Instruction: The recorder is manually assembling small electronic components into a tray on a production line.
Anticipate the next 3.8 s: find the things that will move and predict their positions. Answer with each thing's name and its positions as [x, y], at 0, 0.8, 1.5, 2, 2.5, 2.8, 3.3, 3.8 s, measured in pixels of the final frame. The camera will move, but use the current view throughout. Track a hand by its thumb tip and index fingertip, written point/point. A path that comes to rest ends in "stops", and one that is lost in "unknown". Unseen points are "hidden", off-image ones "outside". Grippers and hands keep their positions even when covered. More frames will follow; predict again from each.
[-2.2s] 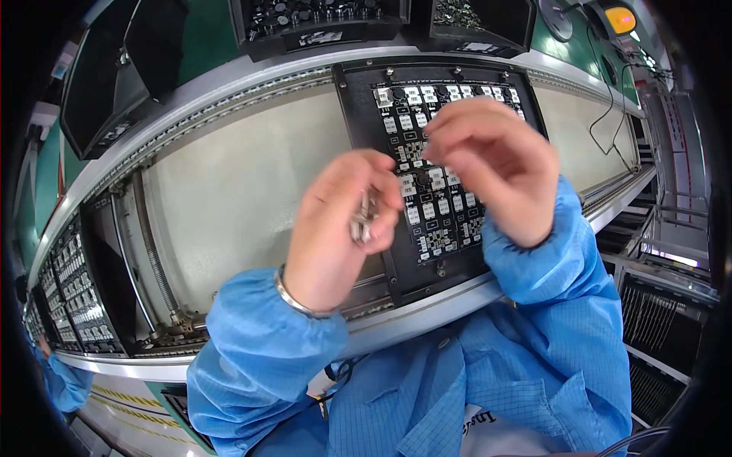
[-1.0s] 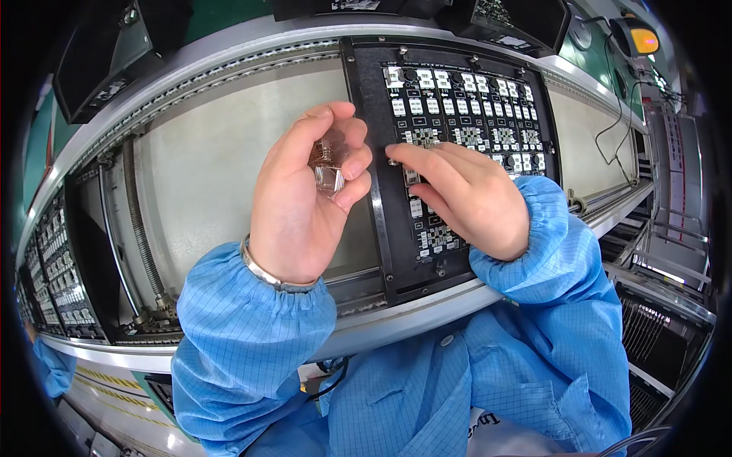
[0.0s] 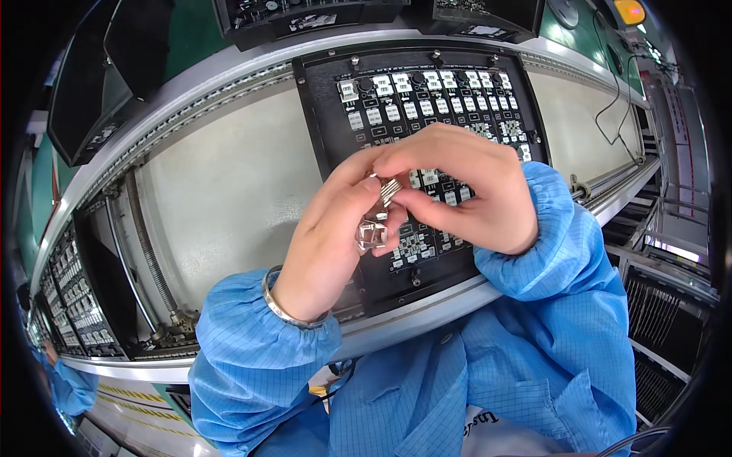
handful of metal connectors: [372, 228] [333, 191] [281, 201] [281, 207] [317, 210] [326, 216] [314, 207] [320, 206]
small metal connector: [389, 190] [453, 129] [380, 87] [371, 84] [387, 85] [378, 84] stops
small metal connector: hidden hidden hidden [291, 173] [331, 165] [346, 165] [400, 163] [408, 175]
left hand: [374, 178]/[402, 155] [318, 139]/[336, 142] [265, 163]/[284, 177] [271, 168]/[288, 179] [315, 163]/[334, 160] [334, 167]/[354, 151] [318, 170]/[339, 139] [291, 144]/[349, 136]
right hand: [406, 193]/[388, 167] [464, 143]/[443, 123] [395, 86]/[372, 74] [383, 90]/[351, 58] [401, 89]/[378, 63] [396, 102]/[375, 78] [415, 176]/[387, 163] [422, 184]/[400, 162]

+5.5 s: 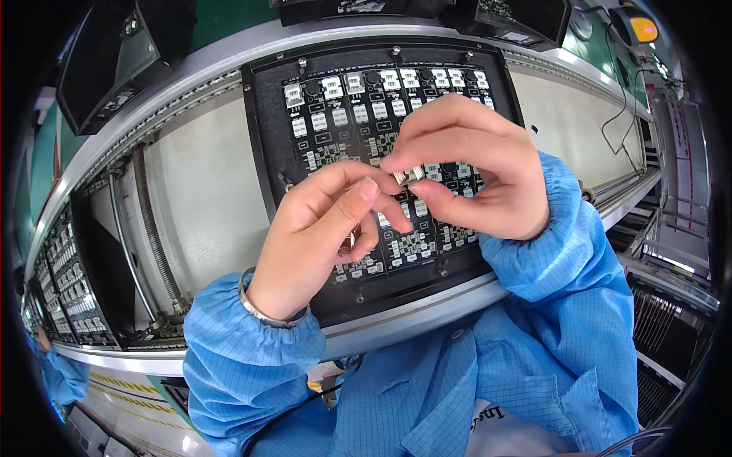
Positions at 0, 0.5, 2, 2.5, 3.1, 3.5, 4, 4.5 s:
handful of metal connectors: [352, 236] [353, 232] [267, 170] [268, 170] [265, 167] stops
small metal connector: [409, 175] [449, 154] [420, 67] [415, 68] [408, 67] [406, 66] [405, 67] [398, 68]
left hand: [375, 183]/[399, 178] [377, 177]/[409, 175] [260, 130]/[290, 116] [261, 129]/[291, 115] [258, 128]/[288, 112] [254, 125]/[285, 112] [251, 124]/[280, 111] [246, 126]/[279, 106]
right hand: [422, 185]/[398, 165] [442, 169]/[449, 146] [432, 76]/[415, 48] [429, 75]/[408, 48] [420, 74]/[398, 50] [418, 73]/[396, 49] [414, 74]/[395, 51] [411, 72]/[395, 52]

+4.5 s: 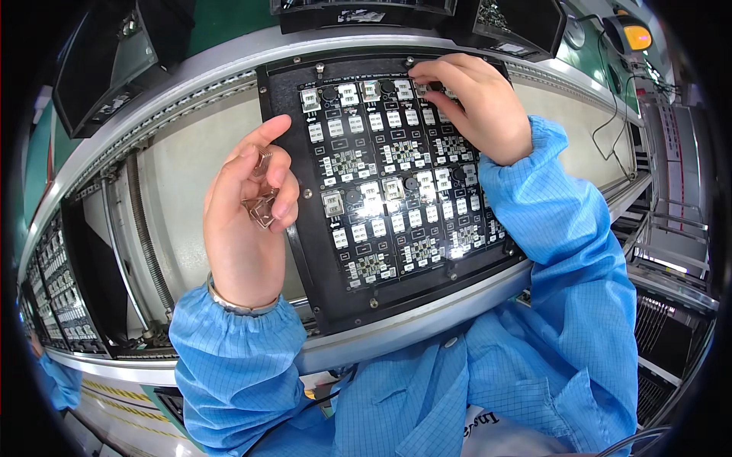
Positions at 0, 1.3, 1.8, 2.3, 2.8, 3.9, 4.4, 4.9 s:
handful of metal connectors: [261, 199] [224, 183] [271, 184] [265, 188] [273, 190] [402, 261] [415, 253] [417, 253]
small metal connector: [422, 88] [452, 92] stops
small metal connector: hidden [442, 161] [488, 151] [467, 178] [466, 183] hidden hidden [472, 190]
small metal connector: hidden hidden hidden hidden hidden hidden [479, 202] [488, 93]
left hand: [246, 148]/[285, 124] [211, 150]/[215, 135] [257, 169]/[262, 135] [254, 155]/[268, 136] [261, 152]/[282, 137] [406, 241]/[418, 182] [431, 257]/[447, 193] [435, 242]/[448, 185]
right hand: [434, 93]/[419, 69] [455, 177]/[418, 144] [504, 163]/[490, 146] [481, 189]/[464, 160] [477, 191]/[458, 162] [438, 253]/[417, 222] [491, 210]/[473, 210] [496, 94]/[481, 74]

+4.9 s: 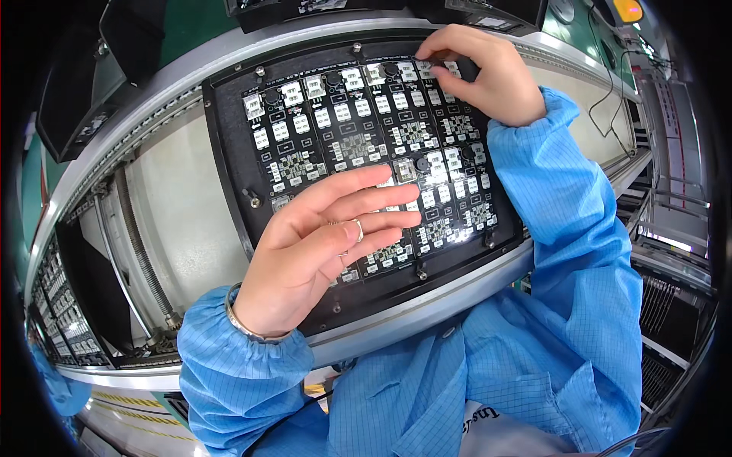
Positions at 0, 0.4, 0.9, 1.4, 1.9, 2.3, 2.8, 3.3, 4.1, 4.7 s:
black tray with circuit boards: [355, 167] [355, 167] [355, 167] [355, 167] [355, 167] [355, 167] [355, 167] [355, 167] [355, 167] [379, 161]
handful of metal connectors: [351, 238] [357, 233] [354, 229] [363, 227] [361, 236] [380, 205] [396, 215] [366, 185] [368, 179] [362, 159]
small metal connector: [428, 67] [426, 69] [424, 70] [396, 69] stops
small metal connector: hidden hidden hidden [389, 209] [414, 187] [422, 177] [433, 177] [434, 160] [427, 161] [446, 166]
left hand: [363, 226]/[384, 167] [373, 225]/[392, 166] [364, 224]/[394, 160] [355, 230]/[395, 152] [374, 206]/[406, 162] [381, 196]/[391, 186] [397, 209]/[423, 177] [365, 179]/[386, 159] [368, 170]/[390, 155] [352, 161]/[382, 141]
right hand: [442, 67]/[422, 49] [437, 71]/[408, 42] [433, 75]/[410, 46] [406, 229]/[374, 187] [436, 191]/[406, 164] [433, 186]/[401, 162] [445, 174]/[422, 158] [455, 165]/[431, 158] [439, 171]/[416, 145] [459, 171]/[448, 142]

